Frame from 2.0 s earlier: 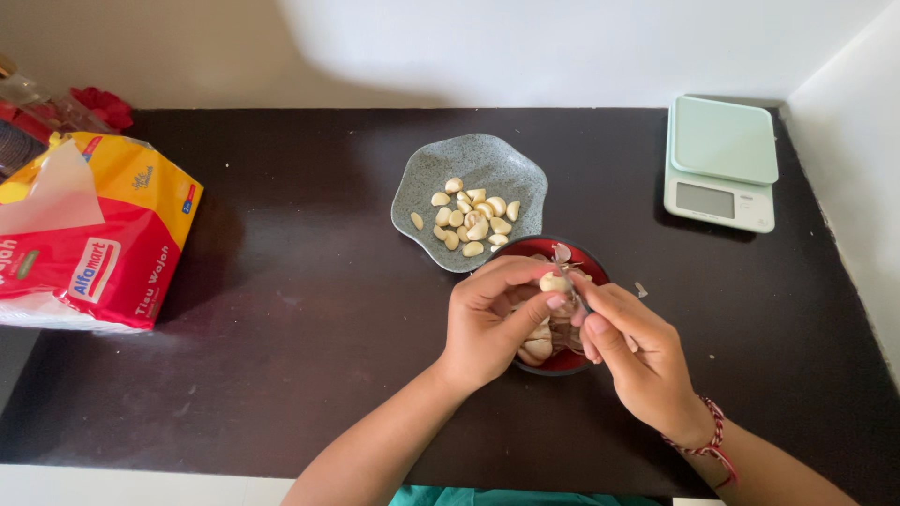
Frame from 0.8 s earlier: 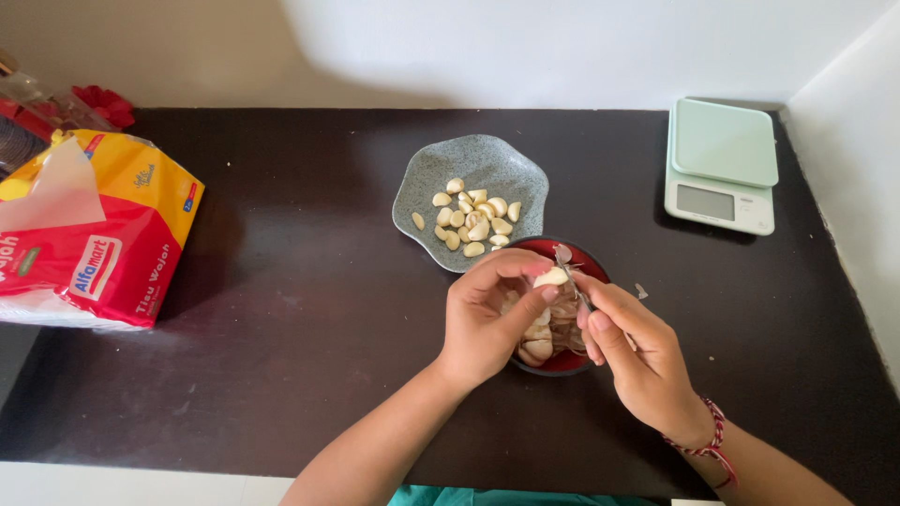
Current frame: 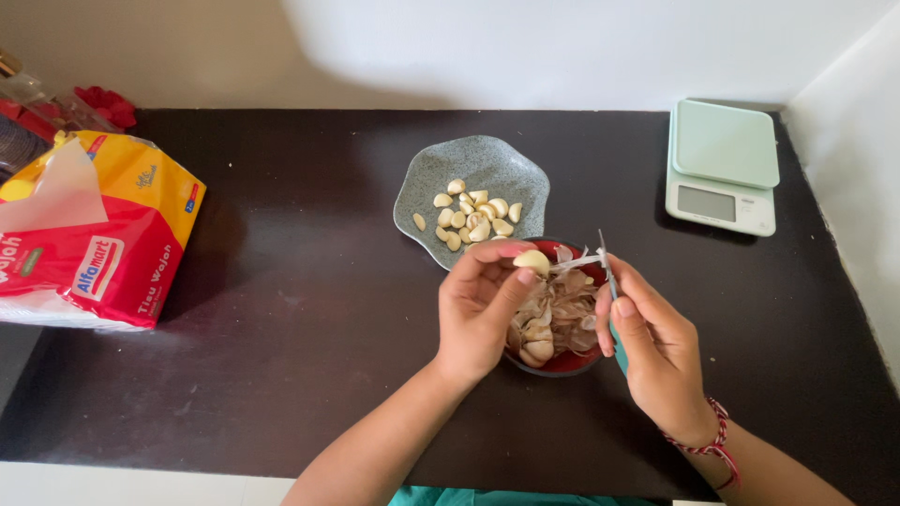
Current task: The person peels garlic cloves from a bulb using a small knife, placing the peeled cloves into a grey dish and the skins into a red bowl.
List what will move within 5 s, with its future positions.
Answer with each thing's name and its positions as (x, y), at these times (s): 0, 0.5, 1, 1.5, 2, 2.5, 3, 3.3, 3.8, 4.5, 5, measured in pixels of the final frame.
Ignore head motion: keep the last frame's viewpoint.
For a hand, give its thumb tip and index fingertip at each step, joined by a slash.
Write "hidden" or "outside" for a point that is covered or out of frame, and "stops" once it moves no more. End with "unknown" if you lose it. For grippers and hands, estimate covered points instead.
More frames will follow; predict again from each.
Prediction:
small knife with teal handle: (613, 292) (582, 302) (590, 298) (581, 297) (587, 297) (598, 296) (595, 292) stops
garlic clove: (532, 261) (546, 265) (545, 271) (557, 285) (564, 289) (539, 277) (544, 271) (548, 268) (503, 229) hidden hidden
left hand: (529, 274)/(522, 254) (543, 283)/(536, 261) (543, 290)/(532, 271) (559, 301)/(550, 285) (564, 311)/(561, 286) (540, 287)/(535, 266) (539, 284)/(537, 266) (545, 282)/(539, 263) (502, 244)/(493, 238) (498, 245)/(501, 254) (503, 265)/(514, 261)
right hand: (622, 306)/(601, 254) (596, 325)/(589, 266) (606, 316)/(586, 267) (596, 323)/(580, 271) (601, 322)/(582, 276) (609, 308)/(594, 259) (604, 310)/(589, 264) (605, 311)/(597, 259) (599, 316)/(592, 267) (602, 313)/(595, 259) (600, 309)/(598, 253)

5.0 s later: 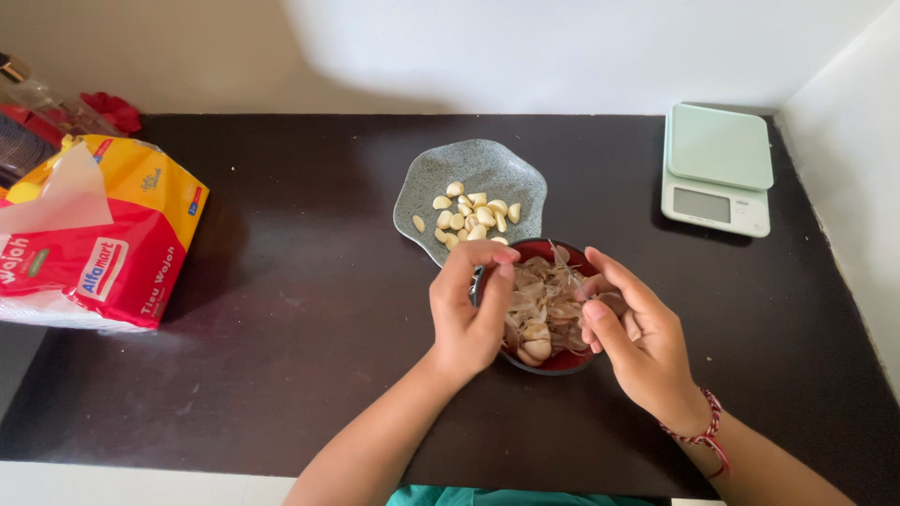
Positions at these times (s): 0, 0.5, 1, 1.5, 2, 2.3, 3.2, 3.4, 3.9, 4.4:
small knife with teal handle: (585, 297) (568, 294) (556, 277) (551, 276) (581, 263) (584, 270) (580, 278) stops
partial garlic bulb: (534, 343) (534, 343) (534, 343) (534, 343) (534, 343) (534, 343) (534, 343) (527, 353) (532, 320) (524, 352)
left hand: (499, 265)/(510, 261) (575, 325)/(559, 302) (589, 328)/(583, 314) (587, 338)/(597, 325) (522, 298)/(525, 288) (532, 345)/(544, 345) (531, 331)/(537, 333) (527, 361)/(537, 351) (531, 313)/(532, 300) (544, 310)/(546, 310)
right hand: (594, 308)/(592, 254) (570, 321)/(582, 253) (566, 297)/(569, 243) (566, 292)/(563, 242) (590, 284)/(587, 241) (581, 287)/(580, 239) (576, 298)/(569, 256) stops

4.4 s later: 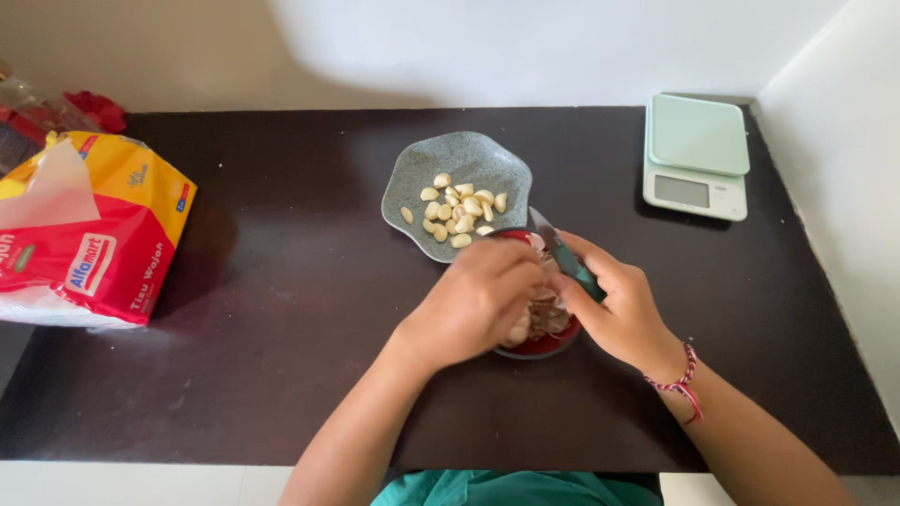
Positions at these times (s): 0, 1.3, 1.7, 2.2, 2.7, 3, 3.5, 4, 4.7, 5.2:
small knife with teal handle: (562, 254) (524, 262) (521, 258) (525, 312) (497, 306) (533, 288) (598, 250) (587, 278) (604, 293) (599, 289)
partial garlic bulb: (516, 327) (516, 327) (516, 327) (516, 327) (516, 321) (523, 313) (561, 269) (545, 282) (537, 294) (535, 305)
left hand: (533, 288)/(534, 288) outside (805, 501)/(796, 494) (818, 493)/(817, 494) (806, 470)/(803, 480) (764, 466)/(756, 473) (561, 300)/(552, 277) (552, 310)/(539, 264) (546, 309)/(544, 272) (563, 314)/(546, 287)
right hand: (560, 275)/(555, 236) (525, 283)/(522, 231) (519, 281)/(518, 228) (538, 319)/(536, 315) (525, 326)/(538, 319) (522, 310)/(548, 310) (576, 266)/(561, 248) (551, 296)/(555, 266) (547, 307)/(552, 277) (563, 297)/(562, 291)

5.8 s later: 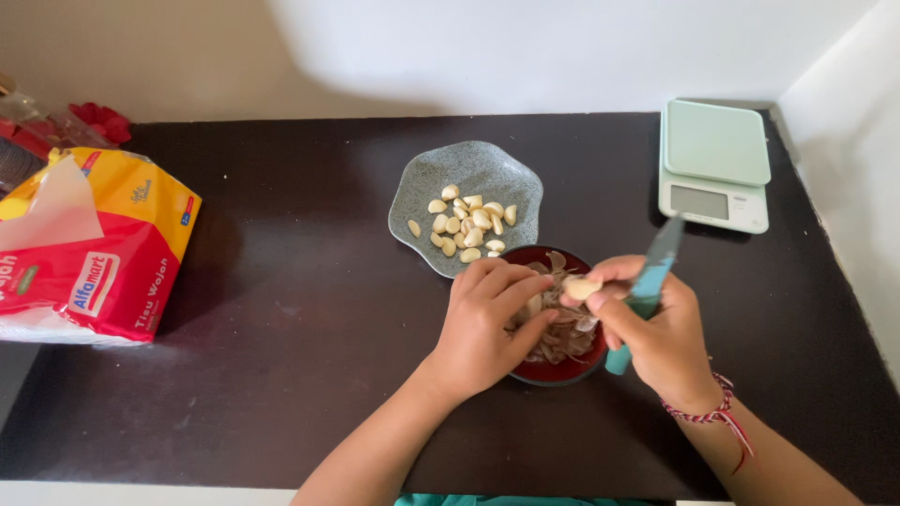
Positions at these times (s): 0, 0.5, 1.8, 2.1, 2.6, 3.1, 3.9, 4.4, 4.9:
small knife with teal handle: (650, 281) (604, 295) (560, 324) (560, 319) (584, 329) (592, 311) (564, 324) (561, 324) (558, 312)
partial garlic bulb: (530, 309) hidden hidden hidden (509, 323) (509, 323) hidden hidden hidden
garlic clove: (581, 287) (544, 291) (543, 303) (543, 301) (547, 295) (493, 260) (535, 293) (539, 300) (539, 303)
left hand: (551, 311)/(549, 278) (541, 304)/(539, 276) (545, 319)/(550, 315) (546, 317)/(545, 315) (536, 306)/(532, 293) (488, 272)/(483, 255) (528, 305)/(537, 281) (537, 307)/(539, 294) (542, 310)/(535, 296)
right hand: (595, 300)/(590, 282) (573, 327)/(571, 282) (568, 338)/(553, 305) (571, 334)/(557, 299) (585, 324)/(569, 288) (596, 313)/(583, 273) (565, 339)/(550, 291) (568, 336)/(550, 297) (575, 329)/(553, 293)

